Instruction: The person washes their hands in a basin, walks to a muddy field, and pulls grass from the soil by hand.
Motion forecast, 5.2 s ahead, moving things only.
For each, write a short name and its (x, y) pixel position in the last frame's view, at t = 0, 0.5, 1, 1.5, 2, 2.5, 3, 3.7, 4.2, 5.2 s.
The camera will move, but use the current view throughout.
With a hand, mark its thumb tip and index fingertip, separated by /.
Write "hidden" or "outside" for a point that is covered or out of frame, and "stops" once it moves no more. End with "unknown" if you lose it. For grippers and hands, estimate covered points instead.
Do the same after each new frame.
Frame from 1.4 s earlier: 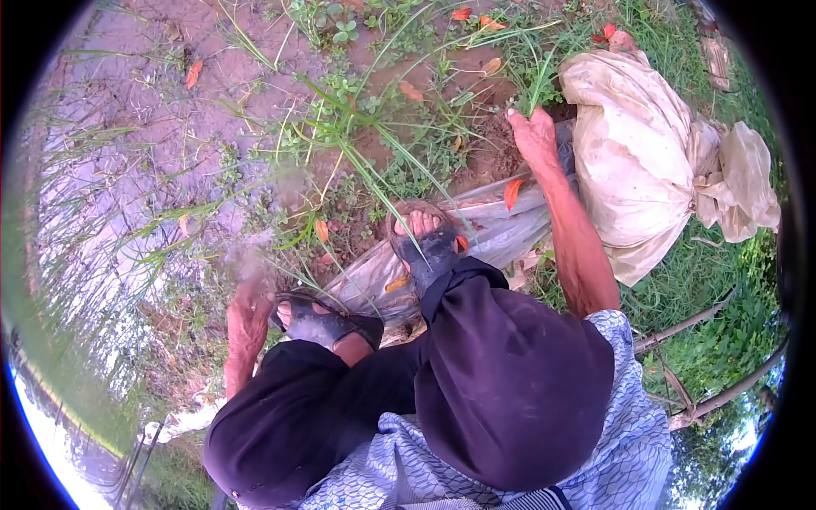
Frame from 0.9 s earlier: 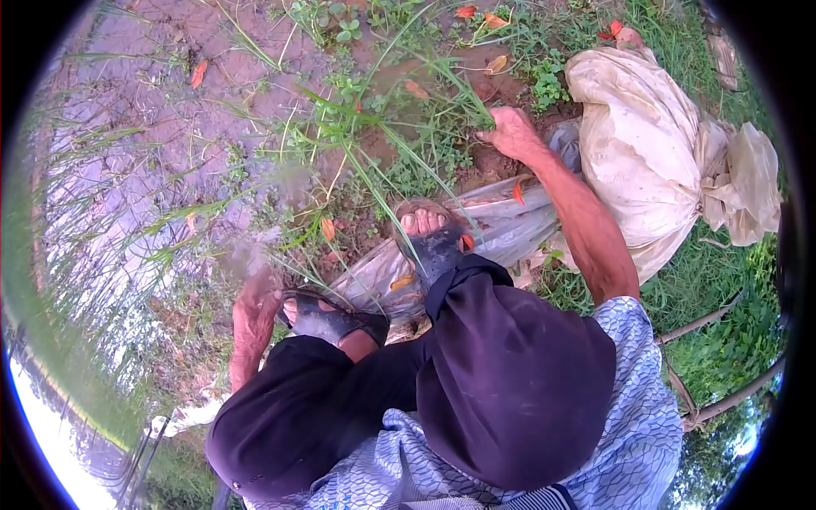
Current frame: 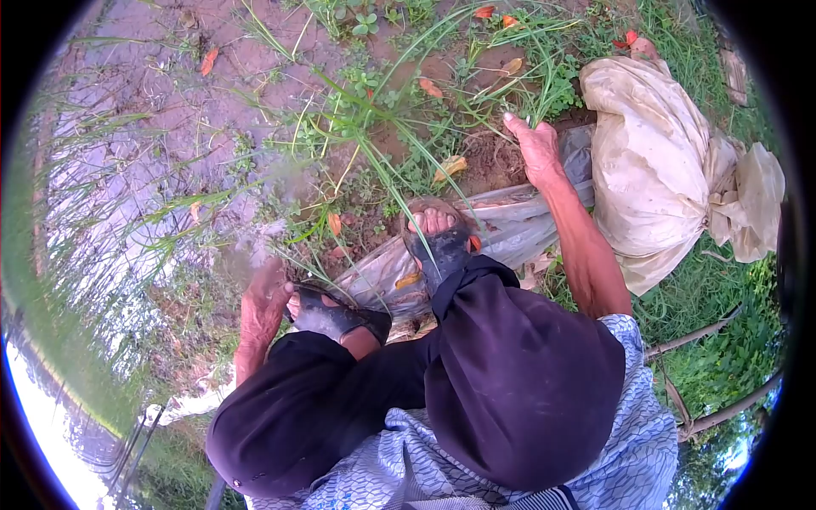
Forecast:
bunch of long green grass: (543, 97) (441, 94) (454, 120) (462, 112) (447, 98) (384, 86) (400, 77) (405, 20) outside outside
right hand: (503, 120)/(500, 124) (451, 124)/(457, 111) (476, 152)/(473, 134) (466, 142)/(464, 131) (448, 127)/(448, 117) (417, 110)/(423, 104) (422, 105)/(436, 103) (444, 32)/(443, 29) (456, 4)/outside (472, 6)/(479, 2)

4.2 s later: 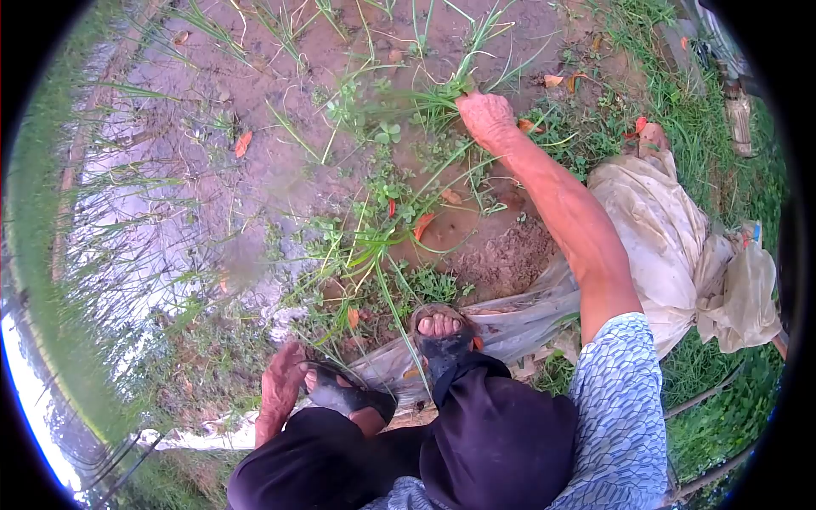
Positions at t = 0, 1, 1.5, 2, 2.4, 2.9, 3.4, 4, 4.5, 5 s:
bunch of long green grass: (440, 97) (469, 86) (447, 106) hidden hidden hidden hidden hidden hidden hidden
small clump of leafy weeds: hidden hidden hidden (555, 145) (555, 145) (530, 117) (478, 140) (537, 130) (537, 120) (532, 126)
left hand: (306, 367)/(294, 348) (308, 363)/(297, 343) (308, 356)/(299, 335) (309, 352)/(298, 331) (307, 363)/(296, 343) stops
right hand: (475, 113)/(468, 105) (490, 113)/(497, 106) (481, 134)/(476, 126) (627, 59)/(630, 63) (526, 134)/(523, 117) (517, 118)/(518, 116) (490, 149)/(484, 144) (530, 156)/(536, 149) (545, 135)/(543, 125) (528, 133)/(532, 125)

